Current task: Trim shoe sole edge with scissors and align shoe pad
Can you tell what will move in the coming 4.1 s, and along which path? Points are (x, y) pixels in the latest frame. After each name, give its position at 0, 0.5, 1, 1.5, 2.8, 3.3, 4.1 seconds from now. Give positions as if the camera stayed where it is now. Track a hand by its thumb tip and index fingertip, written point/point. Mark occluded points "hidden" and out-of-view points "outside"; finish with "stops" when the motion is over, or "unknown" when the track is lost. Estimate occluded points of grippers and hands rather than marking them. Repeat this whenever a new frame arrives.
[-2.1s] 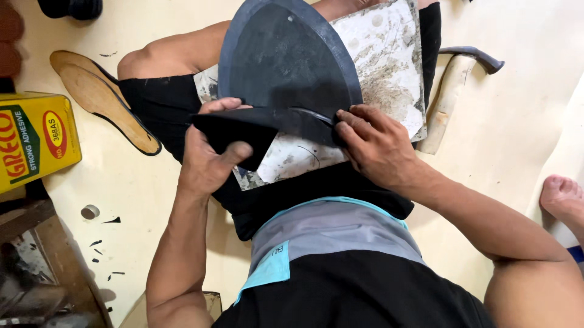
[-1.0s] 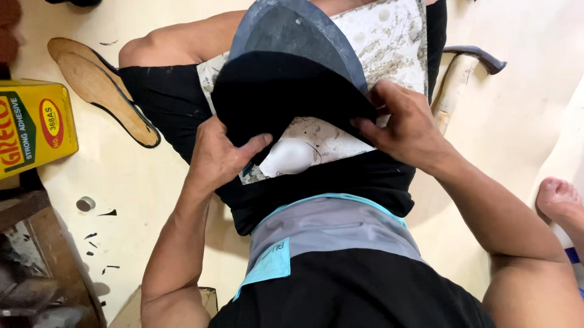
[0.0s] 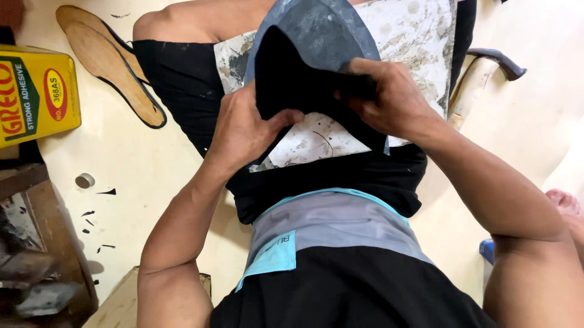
black fabric shoe lining piece: (306, 87) (310, 86) (309, 75) (314, 68) (322, 58) (323, 63) (323, 70)
left hand: (297, 106)/(281, 85) (291, 98)/(281, 59) (299, 102)/(278, 58) (302, 100)/(283, 52) (307, 91)/(283, 59) (306, 87)/(288, 71) (301, 89)/(286, 74)
right hand: (337, 98)/(345, 87) (340, 97)/(360, 84) (331, 99)/(351, 90) (331, 99)/(353, 94) (342, 89)/(377, 85) (339, 84)/(366, 77) (348, 109)/(357, 76)

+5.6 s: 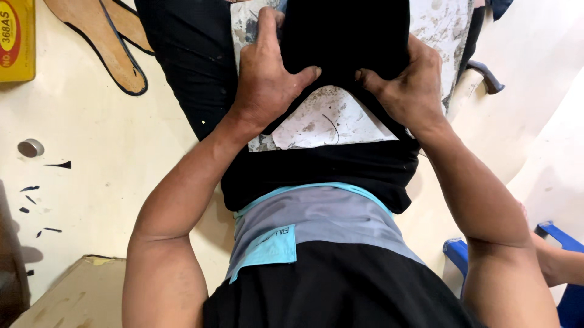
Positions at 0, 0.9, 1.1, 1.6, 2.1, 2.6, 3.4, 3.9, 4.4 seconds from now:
left hand: (321, 65)/(286, 28) (361, 137)/(353, 86) (360, 136)/(353, 84) (361, 134)/(355, 77) (364, 124)/(355, 67) (365, 122)/(365, 73) (355, 125)/(373, 83) (354, 127)/(378, 91) (353, 131)/(387, 99)
right hand: (360, 74)/(388, 68) (365, 69)/(397, 45) (374, 67)/(402, 54) (372, 91)/(389, 83) (378, 73)/(406, 78) (377, 79)/(400, 72) (382, 107)/(406, 101) (381, 116)/(411, 116) (384, 123)/(412, 121)

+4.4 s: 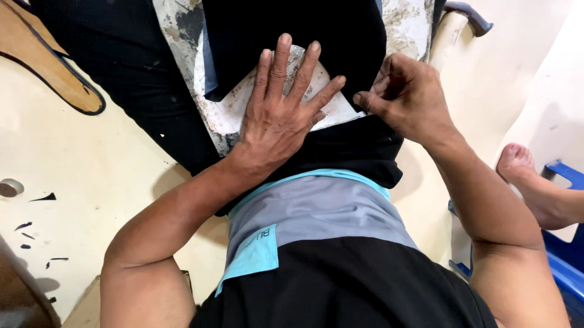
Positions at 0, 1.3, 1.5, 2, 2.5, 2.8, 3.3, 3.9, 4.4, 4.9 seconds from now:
left hand: (325, 112)/(350, 73) (324, 117)/(325, 57) (326, 115)/(317, 49) (326, 115)/(311, 48) (327, 117)/(302, 47) (328, 116)/(304, 47) (325, 115)/(302, 48) (325, 114)/(322, 55) (325, 114)/(321, 54) (329, 121)/(333, 59)
right hand: (354, 99)/(384, 92) (339, 73)/(372, 71) (343, 66)/(361, 62) (329, 54)/(355, 31) (344, 39)/(363, 54) (340, 34)/(374, 50) (327, 46)/(362, 50) (331, 46)/(364, 44) (343, 64)/(366, 32) (344, 65)/(367, 33)

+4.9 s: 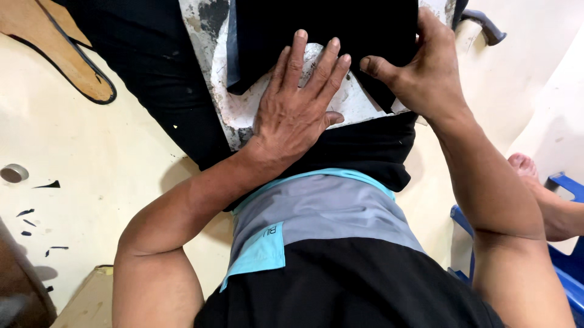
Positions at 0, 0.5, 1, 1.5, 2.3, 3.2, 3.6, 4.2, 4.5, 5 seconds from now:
black fabric shoe lining piece: (327, 18) (327, 19) (324, 20) (325, 19) (322, 21) (321, 18) (318, 13) outside outside outside
left hand: (341, 120)/(350, 56) (340, 117)/(353, 57) (343, 117)/(357, 60) (344, 124)/(364, 67) (348, 135)/(372, 77) (348, 148)/(376, 92) (350, 149)/(375, 95) (363, 158)/(366, 112) (370, 156)/(369, 111) (367, 162)/(361, 112)
right hand: (361, 64)/(386, 33) (366, 63)/(388, 44) (374, 79)/(416, 71) (373, 79)/(415, 70) (378, 95)/(408, 83) (379, 91)/(407, 75) (380, 67)/(408, 36) (370, 44)/outside (369, 34)/outside (407, 3)/outside

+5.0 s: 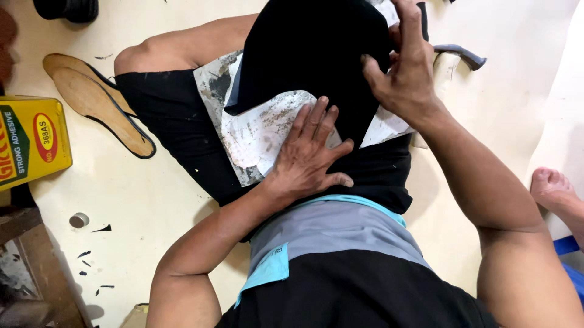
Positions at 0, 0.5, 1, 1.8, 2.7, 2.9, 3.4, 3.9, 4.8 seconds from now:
black fabric shoe lining piece: (315, 50) (315, 39) (273, 54) (277, 61) (340, 127) (344, 124) (355, 122) (348, 110) (351, 111)
blue-grey leather shoe upper piece: (234, 91) (234, 91) (286, 64) (289, 60) (303, 54) (306, 59) (309, 48) (300, 46) (345, 32)
left hand: (358, 184)/(350, 143) (253, 96)/(219, 74) (200, 30)/outside (159, 17)/outside (275, 66)/(278, 58) (280, 64)/(284, 54) (281, 51)/(283, 47) (264, 19)/(283, 36) (313, 59)/(302, 87)
right hand: (368, 55)/outside (369, 51)/outside (380, 148)/(402, 29) (404, 66)/outside (292, 95)/(300, 74) (305, 84)/(321, 81) (323, 99)/(326, 62) (338, 73)/(336, 52) (345, 102)/(323, 66)

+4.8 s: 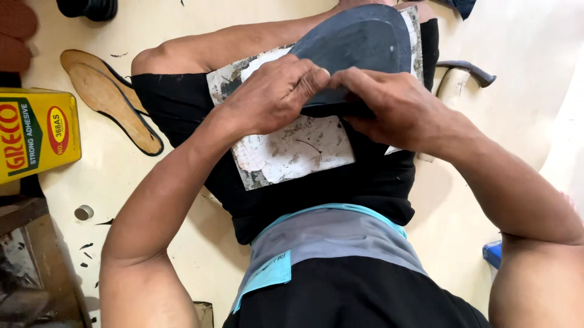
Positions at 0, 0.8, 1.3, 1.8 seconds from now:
black fabric shoe lining piece: (358, 123) (331, 70) (350, 68) (350, 68)
blue-grey leather shoe upper piece: (356, 47) (271, 89) (268, 97) (268, 97)
left hand: (324, 76)/(310, 100) (279, 80)/(266, 30) (163, 121)/(205, 126) (139, 135)/(155, 111)
right hand: (352, 116)/(333, 81) (319, 97)/(306, 9) (215, 231)/(164, 135) (192, 239)/(120, 124)

